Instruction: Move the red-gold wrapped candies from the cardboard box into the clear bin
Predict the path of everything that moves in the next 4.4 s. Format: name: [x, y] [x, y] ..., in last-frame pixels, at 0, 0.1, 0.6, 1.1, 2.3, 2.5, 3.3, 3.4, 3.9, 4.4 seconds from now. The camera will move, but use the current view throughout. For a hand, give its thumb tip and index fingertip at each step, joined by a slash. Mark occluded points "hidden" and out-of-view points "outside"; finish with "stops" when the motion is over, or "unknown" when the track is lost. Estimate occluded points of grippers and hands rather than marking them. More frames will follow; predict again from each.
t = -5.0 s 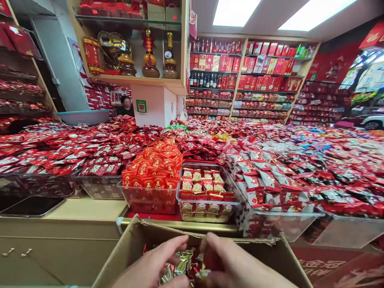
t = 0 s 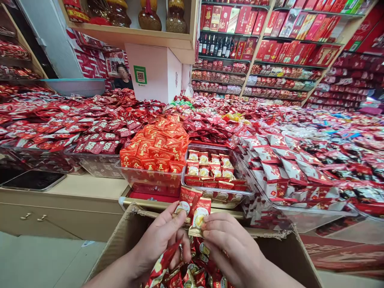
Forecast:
red-gold wrapped candy: [200, 217] [202, 218] [217, 185] [202, 172] stops
red-gold wrapped candy: [185, 205] [187, 208] [188, 210] [184, 210] [192, 215] [191, 215] [216, 158] [216, 160] [213, 160] hidden
red-gold wrapped candy: [162, 266] [169, 265] [174, 257] [172, 251] [175, 259] [165, 256] [174, 247] [174, 249] [174, 247] [198, 223]
left hand: [188, 210]/[194, 207] [189, 213]/[194, 207] [189, 216]/[195, 212] [185, 216]/[189, 215] [188, 215]/[199, 220] [184, 209]/[197, 214] [186, 217]/[187, 213] [186, 218]/[187, 214] [186, 219]/[188, 222] [199, 190]/[202, 197]
right hand: [213, 245]/[202, 240] [214, 235]/[207, 230] [217, 181]/[215, 175] [203, 168]/[201, 168] [201, 207]/[200, 210] [201, 209]/[199, 208] [222, 153]/[219, 144] [221, 157]/[217, 150] [219, 162]/[213, 160] [192, 231]/[195, 223]

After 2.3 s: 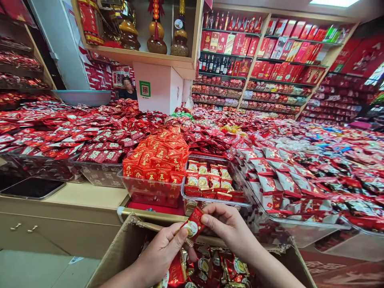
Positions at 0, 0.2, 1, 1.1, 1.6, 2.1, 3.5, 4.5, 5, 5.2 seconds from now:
red-gold wrapped candy: [193, 226] [192, 225] [216, 169] [215, 171] [212, 170] hidden hidden hidden hidden hidden
red-gold wrapped candy: [175, 271] [165, 268] [174, 259] [174, 261] [174, 259] [198, 234] [224, 167] hidden hidden hidden
left hand: [188, 226]/[199, 232] [185, 219]/[197, 225] [187, 227]/[187, 224] [187, 228]/[187, 225] [187, 230]/[188, 233] [199, 201]/[202, 207] [202, 213]/[204, 211] [204, 230]/[207, 232] stops
right hand: [201, 217]/[201, 220] [202, 219]/[200, 219] [221, 164]/[218, 156] [220, 168]/[217, 161] [218, 173]/[213, 171] [192, 242]/[195, 234] [233, 173]/[229, 171] outside [214, 277]/[208, 280] unknown

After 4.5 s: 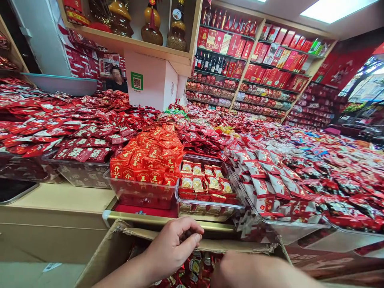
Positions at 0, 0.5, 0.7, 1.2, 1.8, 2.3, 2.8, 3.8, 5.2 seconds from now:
red-gold wrapped candy: hidden hidden hidden outside [211, 237] [216, 176] [187, 164] [188, 166] hidden
red-gold wrapped candy: hidden hidden hidden hidden [192, 287] [178, 246] [177, 254] [184, 228] [198, 164]
left hand: [199, 235]/[202, 237] [200, 236]/[202, 236] [201, 237]/[203, 237] [211, 286]/[211, 224] [207, 251]/[207, 214] [190, 215]/[193, 208] [189, 220]/[193, 220] [180, 203]/[184, 201] [191, 224]/[195, 213]
right hand: outside [205, 279]/[199, 282] unknown

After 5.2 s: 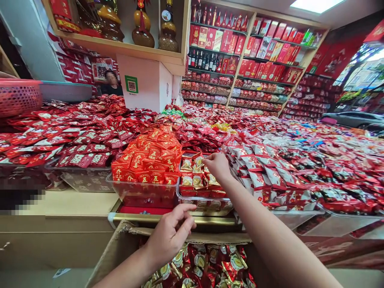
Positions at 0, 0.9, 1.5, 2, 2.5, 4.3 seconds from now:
red-gold wrapped candy: hidden hidden hidden [190, 287] [204, 220] [210, 163]
left hand: [193, 219]/[197, 209] [195, 225]/[201, 221] [195, 225]/[200, 225] [197, 221]/[202, 224] [205, 220]/[206, 215] [203, 232]/[207, 226]
right hand: [205, 160]/[205, 163] [197, 163]/[197, 162] unknown

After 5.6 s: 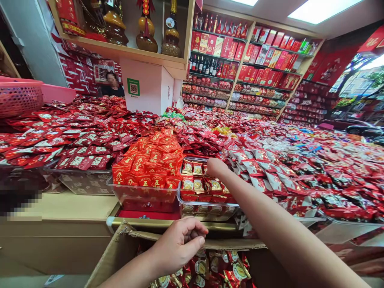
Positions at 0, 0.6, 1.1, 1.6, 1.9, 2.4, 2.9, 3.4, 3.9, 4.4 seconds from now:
red-gold wrapped candy: hidden hidden hidden hidden [203, 235] [204, 228] [202, 217] [218, 170] hidden hidden
left hand: [204, 240]/[208, 238] [203, 240]/[205, 248] [204, 233]/[205, 233] [205, 229]/[206, 229] [205, 225]/[212, 221] [205, 218]/[209, 213] [193, 209]/[207, 209] [200, 219]/[208, 230] [201, 222]/[209, 235] [203, 222]/[210, 234]
right hand: [205, 169]/[207, 167] [205, 234]/[207, 241] unknown

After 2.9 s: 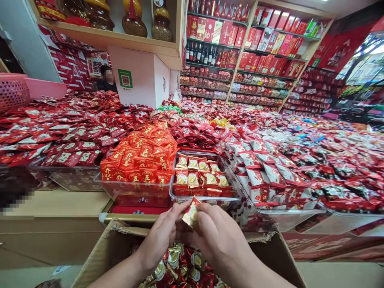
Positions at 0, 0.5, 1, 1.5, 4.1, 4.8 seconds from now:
red-gold wrapped candy: [192, 214] [213, 164] hidden hidden hidden hidden
left hand: [182, 206]/[198, 206] [189, 216]/[199, 227] [191, 220]/[200, 232] [192, 219]/[201, 231] [183, 211]/[200, 217] [201, 227]/[200, 222]
right hand: [202, 224]/[196, 224] [217, 160]/[215, 161] [212, 165]/[214, 163] [207, 169]/[207, 165] unknown

